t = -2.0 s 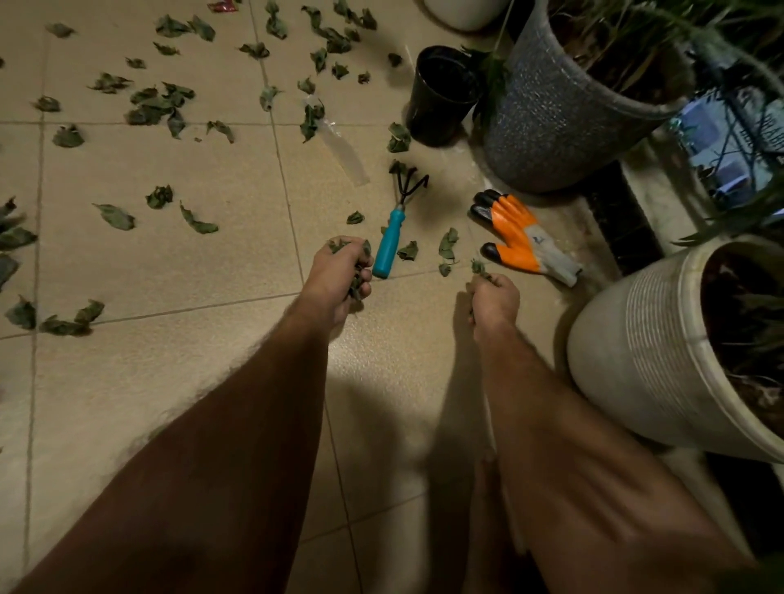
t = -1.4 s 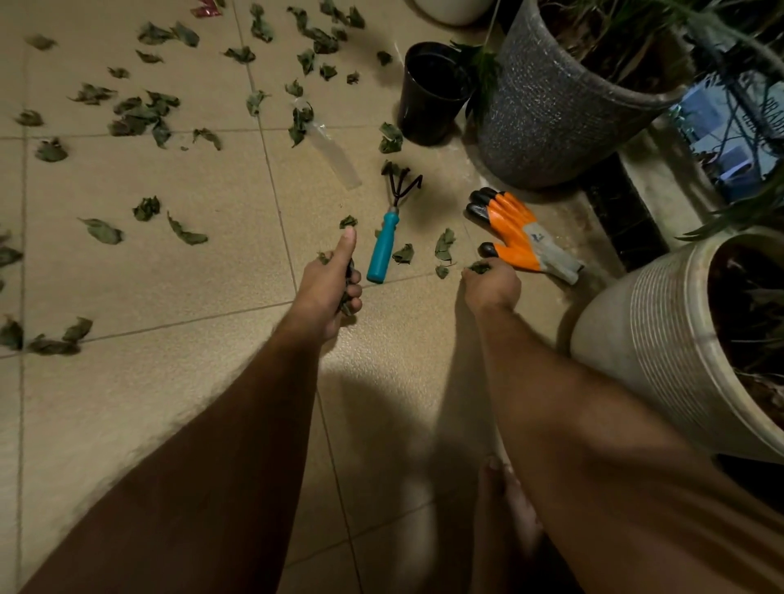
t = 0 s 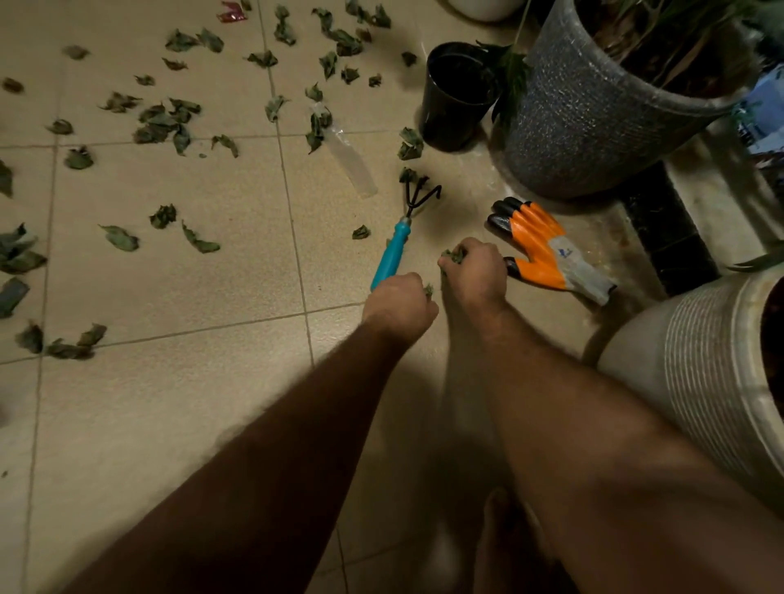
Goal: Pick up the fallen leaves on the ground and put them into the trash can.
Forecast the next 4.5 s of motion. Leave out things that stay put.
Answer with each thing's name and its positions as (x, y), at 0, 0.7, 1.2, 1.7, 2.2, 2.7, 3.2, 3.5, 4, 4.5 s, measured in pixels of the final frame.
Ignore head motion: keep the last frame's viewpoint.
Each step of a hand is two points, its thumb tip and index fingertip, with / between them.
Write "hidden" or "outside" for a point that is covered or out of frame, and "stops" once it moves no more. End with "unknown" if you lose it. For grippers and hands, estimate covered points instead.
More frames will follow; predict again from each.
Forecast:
teal-handled hand rake: (399, 238) (402, 232) (446, 246) stops
handful of dry green leaves: (426, 293) (301, 267) (334, 236) (333, 250) (201, 252) (138, 285) (50, 357) (25, 375) outside (14, 327)
handful of dry green leaves: (454, 256) (384, 258) (391, 252) (398, 246) (381, 231) (319, 282) (179, 293) (103, 309) (108, 310) (213, 237)
left hand: (429, 293)/(417, 290) (317, 250)/(319, 256) (348, 233)/(333, 217) (334, 252)/(331, 248) (217, 251)/(207, 242) (154, 278)/(144, 284) (76, 361)/(48, 342) (39, 370)/(41, 375) outside (31, 324)/(20, 324)
right hand: (445, 255)/(455, 254) (386, 265)/(386, 250) (443, 279)/(461, 269) (388, 251)/(397, 243) (375, 233)/(379, 233) (311, 265)/(313, 265) (169, 309)/(159, 302) (98, 322)/(78, 313) (93, 322)/(93, 329) (201, 241)/(193, 251)

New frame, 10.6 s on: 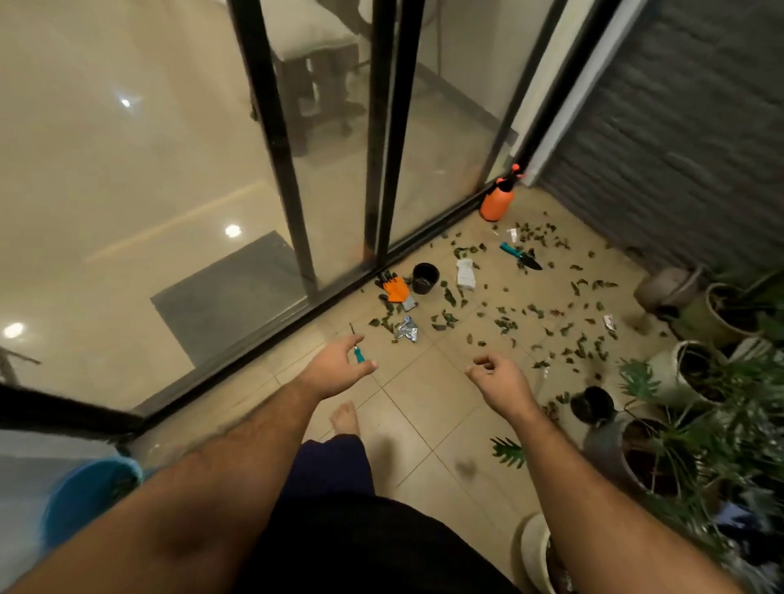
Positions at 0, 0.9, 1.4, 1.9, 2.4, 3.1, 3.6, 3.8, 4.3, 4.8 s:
handful of dry green leaves: hidden hidden hidden hidden hidden hidden (443, 324) (439, 326) (438, 324) (449, 308)
handful of dry green leaves: hidden hidden hidden hidden (488, 339) (487, 312) (470, 318) (464, 322) (451, 323) (475, 319)
left hand: (376, 363)/(361, 334) (480, 259)/(457, 247) (479, 262)/(457, 255) (456, 304)/(444, 298) (464, 332)/(460, 328) (471, 335)/(470, 333) (442, 322)/(444, 323) (446, 326)/(439, 322) (441, 323)/(440, 326) (450, 306)/(449, 303)
right hand: (467, 368)/(474, 362) (540, 283)/(540, 286) (523, 269)/(521, 272) (480, 319)/(480, 320) (480, 335)/(486, 337) (482, 311)/(485, 311) (471, 315)/(468, 315) (461, 310)/(461, 317) (449, 319)/(453, 320) (475, 321)/(473, 316)

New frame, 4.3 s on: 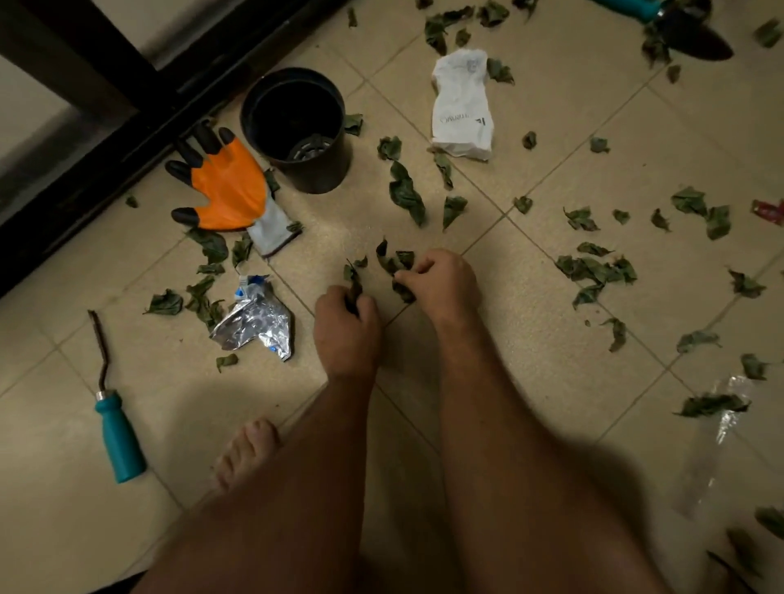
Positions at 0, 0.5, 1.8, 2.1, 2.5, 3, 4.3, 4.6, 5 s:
crumpled silver foil wrapper: (256, 318) (256, 318) (256, 318) (256, 318) (256, 318) (256, 318) (220, 351) (234, 347) (180, 413)
handful of dry green leaves: (352, 298) (388, 236) (323, 228) (321, 258) (348, 272) (347, 285) hidden hidden hidden
handful of dry green leaves: (404, 285) (484, 265) (493, 207) (457, 208) (383, 311) (456, 262) (284, 279) (304, 271) (327, 222)
left hand: (363, 295)/(361, 305) (389, 230)/(393, 217) (326, 222)/(331, 216) (342, 240)/(326, 249) (356, 269)/(332, 271) (333, 285)/(335, 285) (144, 301)/(190, 312) (181, 344)/(184, 355) (226, 358)/(224, 362)
right hand: (398, 271)/(412, 273) (483, 272)/(478, 259) (497, 188)/(493, 183) (425, 209)/(435, 225) (369, 321)/(379, 329) (441, 256)/(437, 244) (256, 304)/(276, 297) (295, 287)/(303, 280) (300, 255)/(315, 249)

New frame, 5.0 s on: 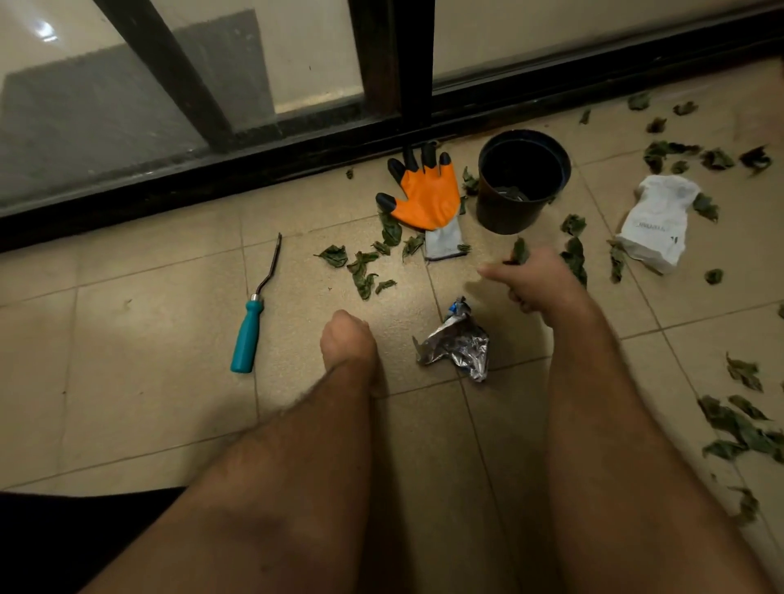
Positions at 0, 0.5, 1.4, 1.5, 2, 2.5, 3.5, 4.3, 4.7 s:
handful of dry green leaves: hidden hidden (349, 280) (339, 285) (347, 290) (311, 269) (343, 263) (358, 251) (351, 246)
handful of dry green leaves: (518, 254) (387, 282) (420, 244) (416, 244) (421, 247) (428, 257) (395, 256) (476, 241) (467, 261)
left hand: (358, 320)/(352, 323) (337, 327)/(341, 332) (353, 284)/(349, 291) (344, 290)/(340, 296) (332, 282)/(342, 286) (322, 269)/(312, 258) (354, 264)/(341, 249) (359, 259)/(353, 244) (368, 259)/(363, 248)
right hand: (479, 268)/(494, 270) (382, 289)/(392, 278) (399, 236)/(416, 254) (400, 237)/(421, 251) (405, 258)/(402, 262) (424, 262)/(420, 242) (391, 259)/(392, 257) (461, 249)/(470, 239) (458, 240)/(457, 240)

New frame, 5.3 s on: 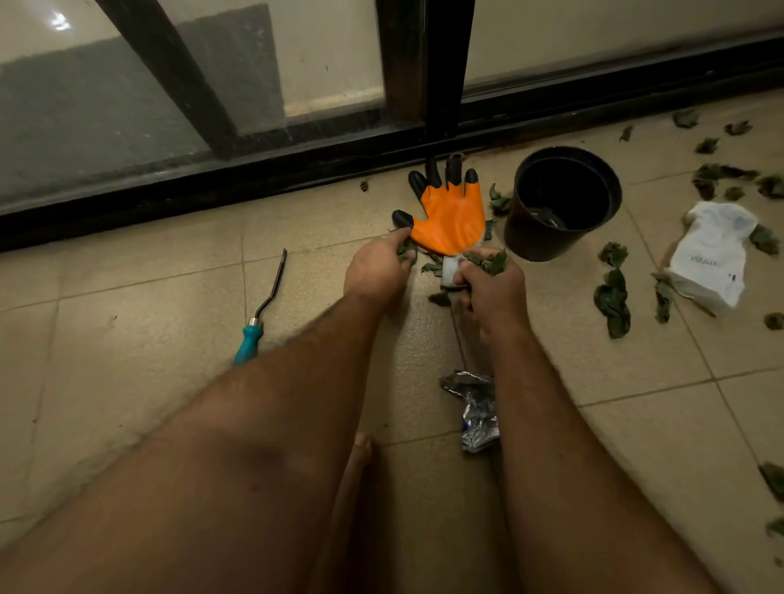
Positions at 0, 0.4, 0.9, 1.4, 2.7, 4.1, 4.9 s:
orange gardening glove: (451, 218) (436, 235) (450, 227) stops
handful of dry green leaves: (404, 249) (391, 264) (382, 270) (417, 298) (371, 191) hidden hidden
handful of dry green leaves: (486, 262) (431, 266) (448, 276) (495, 274) (475, 248) hidden hidden
left hand: (410, 248)/(404, 222) (390, 265)/(390, 253) (391, 270)/(384, 271) (428, 306)/(411, 292) (375, 196)/(362, 188) unknown
right hand: (462, 265)/(467, 251) (424, 270)/(430, 271) (449, 273)/(454, 268) (470, 274)/(476, 280) (440, 253)/(449, 262) unknown

